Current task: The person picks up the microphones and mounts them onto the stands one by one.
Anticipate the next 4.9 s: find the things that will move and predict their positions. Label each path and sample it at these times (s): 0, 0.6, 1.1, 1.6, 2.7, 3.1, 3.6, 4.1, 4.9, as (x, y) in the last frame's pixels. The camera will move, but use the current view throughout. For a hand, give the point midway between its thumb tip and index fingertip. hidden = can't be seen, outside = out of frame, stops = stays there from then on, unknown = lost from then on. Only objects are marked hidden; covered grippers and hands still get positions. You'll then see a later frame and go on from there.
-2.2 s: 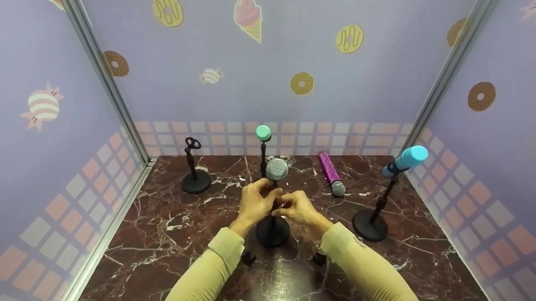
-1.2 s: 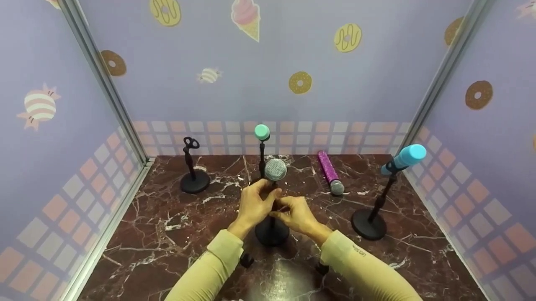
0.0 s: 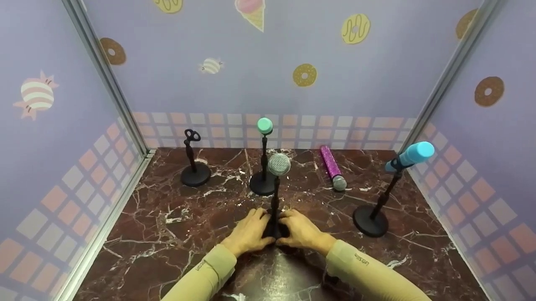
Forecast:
black stand with silver-headed microphone: (276, 201) (276, 201) (263, 198) (254, 192) (243, 176) stops
left hand: (269, 224) (269, 225) (258, 222) (249, 217) (239, 202) (237, 199) (237, 199) (230, 189) (197, 168)
right hand: (275, 228) (274, 227) (263, 225) (255, 218) (245, 203) (244, 200) (244, 200) (254, 196) (300, 178)

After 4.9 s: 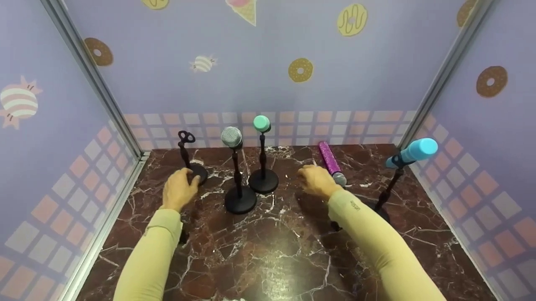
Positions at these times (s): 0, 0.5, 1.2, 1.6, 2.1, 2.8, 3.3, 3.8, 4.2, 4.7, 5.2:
black microphone stand with ring clip: (187, 160) (187, 160) (187, 160) (186, 160) (186, 161) (185, 164) (184, 171) (186, 180) (186, 184) (187, 186) (186, 188)
glittery pink microphone: (331, 162) (331, 162) (331, 162) (330, 160) (329, 160) (326, 163) (324, 171) (322, 180) (321, 185) stops
left hand: (193, 171) (178, 160) (176, 148) (178, 147) (182, 148) (179, 150) (178, 158) (180, 166) (181, 170) (183, 173) (183, 176)
right hand: (299, 177) (316, 168) (335, 168) (334, 170) (334, 172) (328, 175) (324, 180) (320, 187) (320, 190) (325, 180) (318, 191)

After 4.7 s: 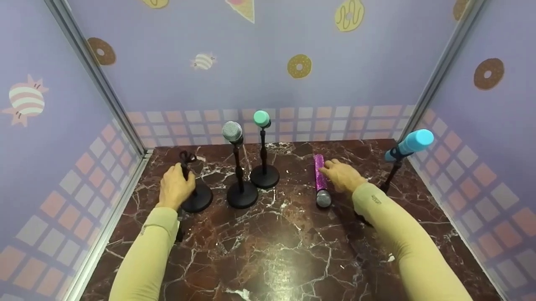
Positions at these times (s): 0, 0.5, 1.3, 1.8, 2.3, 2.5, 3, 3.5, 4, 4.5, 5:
black microphone stand with ring clip: (189, 181) (189, 183) (193, 191) (195, 195) (199, 198) (200, 198) (205, 202) (218, 207) (237, 211) (253, 212) (273, 214)
glittery pink microphone: (322, 181) (321, 179) (317, 184) (317, 184) (318, 180) (318, 180) (315, 182) (310, 180) (304, 180) (298, 177) (290, 174)
left hand: (185, 168) (186, 172) (191, 181) (194, 186) (199, 189) (200, 190) (203, 189) (218, 193) (238, 197) (255, 199) (275, 200)
right hand: (325, 175) (318, 186) (311, 187) (308, 186) (309, 184) (310, 184) (306, 182) (301, 178) (297, 177) (289, 176) (278, 172)

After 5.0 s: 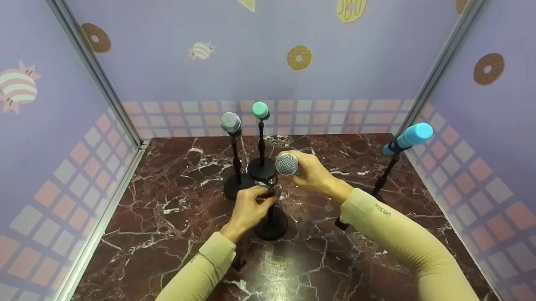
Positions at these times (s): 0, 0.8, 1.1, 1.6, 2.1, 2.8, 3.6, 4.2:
left hand: (273, 192) (282, 194) stops
right hand: (276, 164) (279, 171) (275, 168) (278, 171) (278, 176) stops

